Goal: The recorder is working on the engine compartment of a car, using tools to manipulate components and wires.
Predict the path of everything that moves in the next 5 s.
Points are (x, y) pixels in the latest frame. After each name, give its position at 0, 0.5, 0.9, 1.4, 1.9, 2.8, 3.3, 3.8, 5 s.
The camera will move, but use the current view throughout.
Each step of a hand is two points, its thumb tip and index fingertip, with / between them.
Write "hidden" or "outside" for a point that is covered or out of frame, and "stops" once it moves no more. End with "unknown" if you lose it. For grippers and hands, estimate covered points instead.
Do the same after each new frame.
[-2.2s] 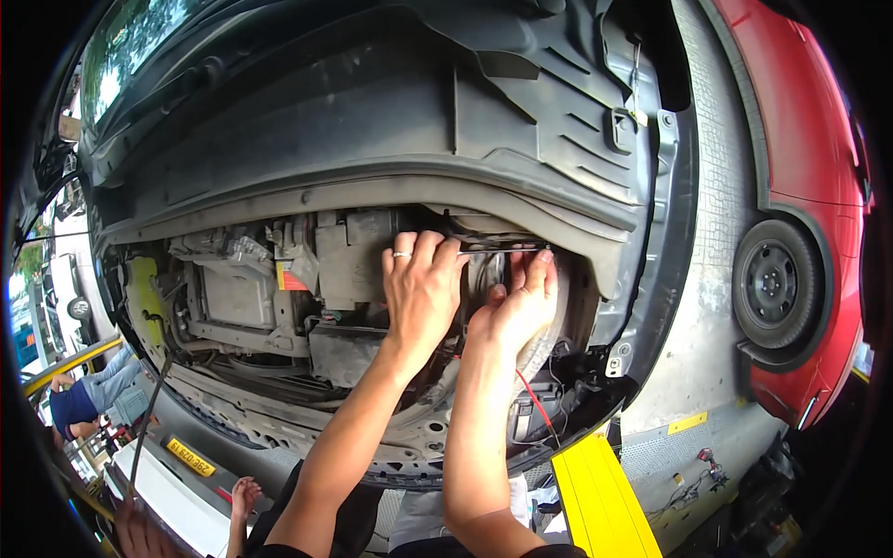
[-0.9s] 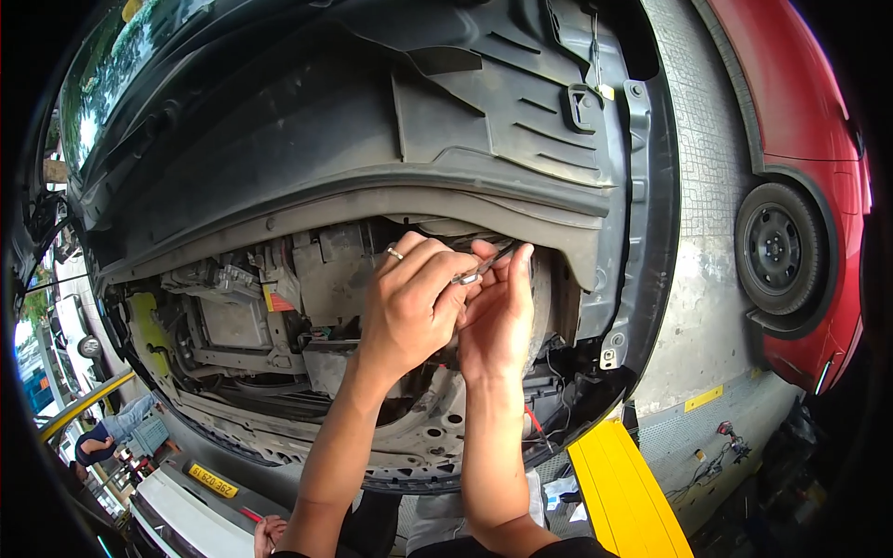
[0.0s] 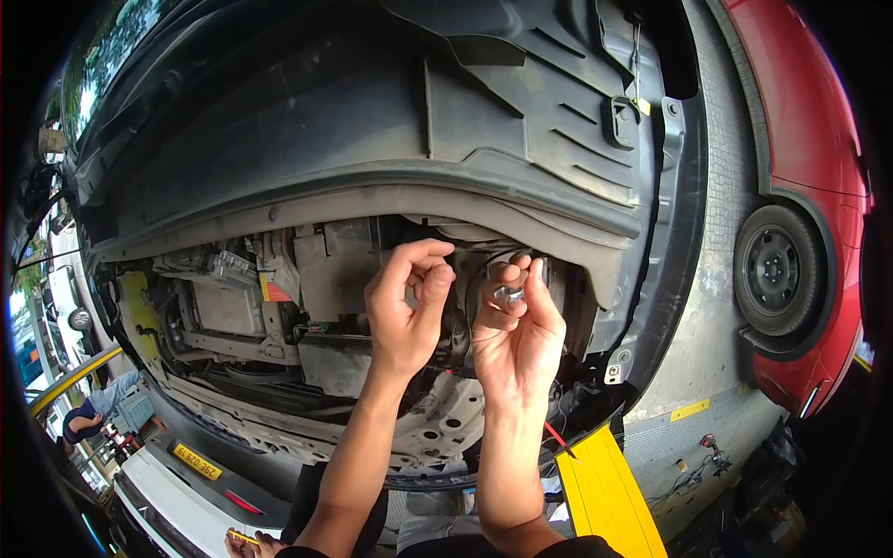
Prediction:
small silver wrench: (511, 292) (489, 279) (508, 264) (500, 260) (502, 260) (503, 260) (502, 256) (510, 246) (481, 256)
left hand: (447, 266)/(447, 249) (489, 301)/(482, 269) (459, 275)/(464, 263) (453, 273)/(450, 266) (465, 274)/(452, 279) (477, 250)/(451, 242) (495, 246)/(454, 254) (514, 246)/(453, 231) (506, 242)/(490, 238)
right hand: (545, 267)/(533, 262) (521, 267)/(497, 266) (505, 260)/(486, 258) (499, 249)/(479, 265) (505, 250)/(495, 275) (506, 249)/(481, 255) (522, 251)/(489, 257) (523, 247)/(488, 240) (525, 245)/(476, 248)

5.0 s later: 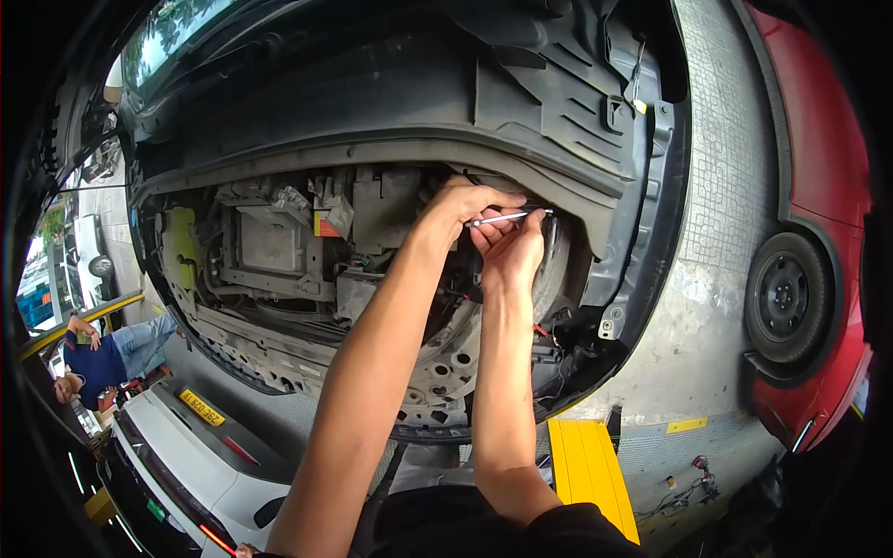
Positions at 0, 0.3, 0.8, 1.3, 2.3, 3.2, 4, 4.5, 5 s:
small silver wrench: (505, 218) (515, 216) (518, 217) (529, 216) (543, 204) hidden (427, 117) stops
left hand: (526, 205)/(514, 203) (530, 203)/(514, 195) (540, 202)/(526, 189) (536, 204)/(514, 196) (379, 332)/(361, 320) (407, 320)/(390, 307) (385, 331)/(366, 318) stops
right hand: (543, 213)/(502, 209) (545, 211)/(506, 209) (551, 212)/(512, 211) (559, 210)/(523, 206) (572, 200)/(549, 196) (465, 184)/(497, 155) (424, 241)/(423, 162) (432, 242)/(411, 149) (428, 240)/(388, 157)

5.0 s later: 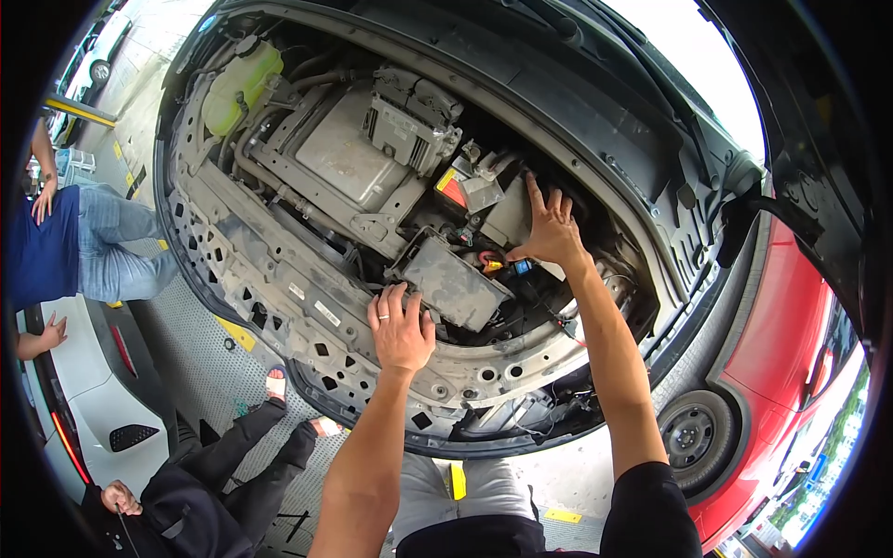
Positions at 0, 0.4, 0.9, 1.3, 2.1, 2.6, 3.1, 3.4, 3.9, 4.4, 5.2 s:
dusty gray plastic battery terminal cover: (519, 223) (519, 223) (519, 223) (536, 237) (521, 225) (521, 215) (516, 275) (598, 145) (614, 144) stops
left hand: (426, 316)/(417, 294) (426, 318)/(418, 297) (425, 323)/(417, 299) (427, 322)/(420, 297) (442, 317)/(433, 294) (447, 310)/(436, 288) (426, 314)/(418, 292) (427, 315)/(420, 295) (428, 314)/(420, 294) (389, 443)/(370, 434) outside/(230, 536)
right hand: (514, 258)/(531, 175) (524, 257)/(534, 179) (531, 258)/(548, 195) (539, 189)/(560, 173) (515, 249)/(529, 168) (533, 245)/(541, 170) (507, 325)/(527, 229) (597, 182)/(604, 94) (619, 223)/(642, 171) unknown

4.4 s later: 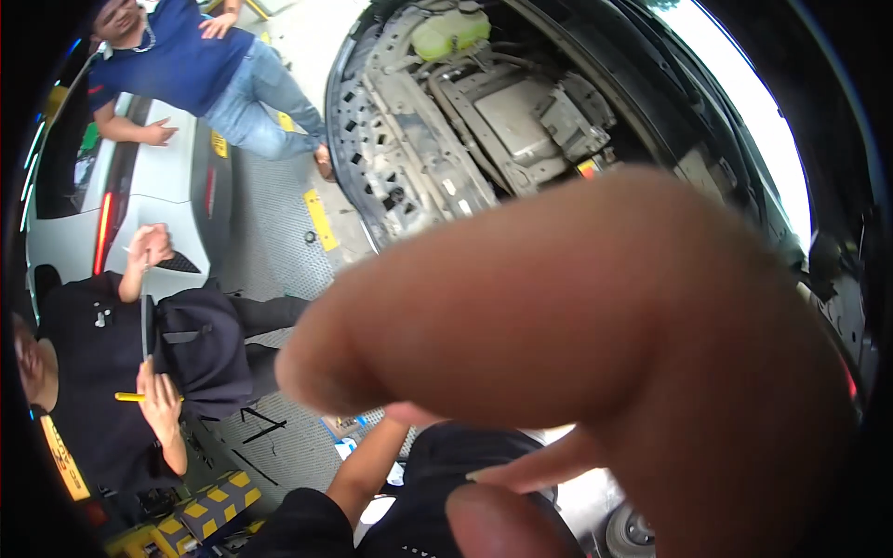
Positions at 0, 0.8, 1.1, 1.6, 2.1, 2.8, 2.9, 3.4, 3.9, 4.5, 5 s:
yellow T-handle socket wrench: (148, 349) (148, 349) (278, 381) (688, 293) (649, 162) (628, 138) (623, 134) (613, 121) (615, 129) (611, 138) (614, 140)
red wire with inline fuse holder: (642, 323) (642, 323) (642, 323) (642, 323) (642, 323) (642, 323) (642, 323) (642, 323) (627, 308) (630, 275) (596, 278)
left hand: (453, 347)/(445, 328) (255, 392)/(249, 363) (299, 354)/(321, 341) (633, 319)/(656, 295) (595, 312)/(598, 293) (609, 233)/(604, 219) (604, 230)/(600, 221) (616, 221)/(618, 205) (635, 368)/(657, 335) (643, 290)/(639, 293) (601, 228)/(601, 225)
right hand: (339, 401)/(345, 364) (283, 468)/(260, 435) (529, 412)/(537, 389) (662, 317)/(673, 321) (673, 193)/(678, 205) (655, 166)/(661, 174) (652, 165)/(661, 174) (628, 194)/(646, 191) (697, 184)/(691, 148) (680, 179)/(669, 164) (679, 187)/(660, 172)

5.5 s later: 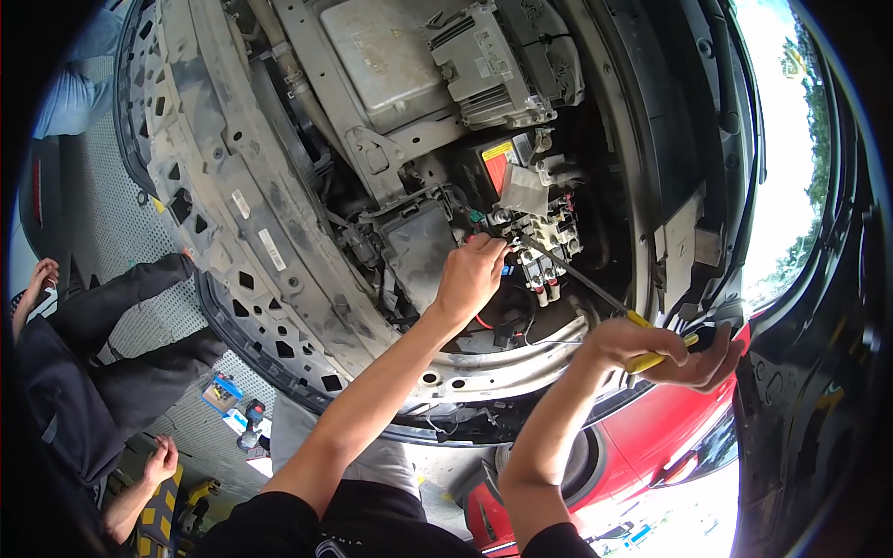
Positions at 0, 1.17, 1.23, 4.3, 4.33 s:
yellow T-handle socket wrench: (619, 308) (612, 292) (620, 282) (604, 272) (603, 267)
red wire with inline fuse holder: (483, 321) (480, 325) (476, 325) (476, 299) (475, 300)
left hand: (505, 253)/(503, 250) (502, 261)/(504, 250) (500, 262)/(500, 251) (503, 231)/(501, 225) (504, 231)/(501, 226)
right hand: (688, 358)/(727, 331) (667, 288)/(656, 252) (669, 278)/(658, 253) (672, 254)/(622, 198) (663, 260)/(625, 204)

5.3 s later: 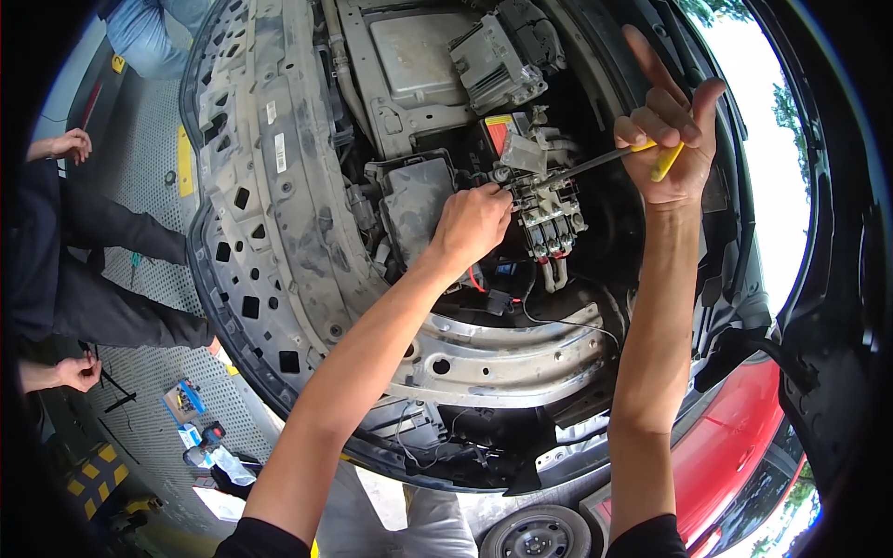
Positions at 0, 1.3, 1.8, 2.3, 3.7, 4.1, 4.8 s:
right hand: (735, 96)/(641, 41) (607, 88)/(589, 72) (607, 78)/(615, 61) (626, 57)/(589, 81) (663, 140)/(657, 99) (686, 146)/(647, 103) (684, 150)/(654, 106)

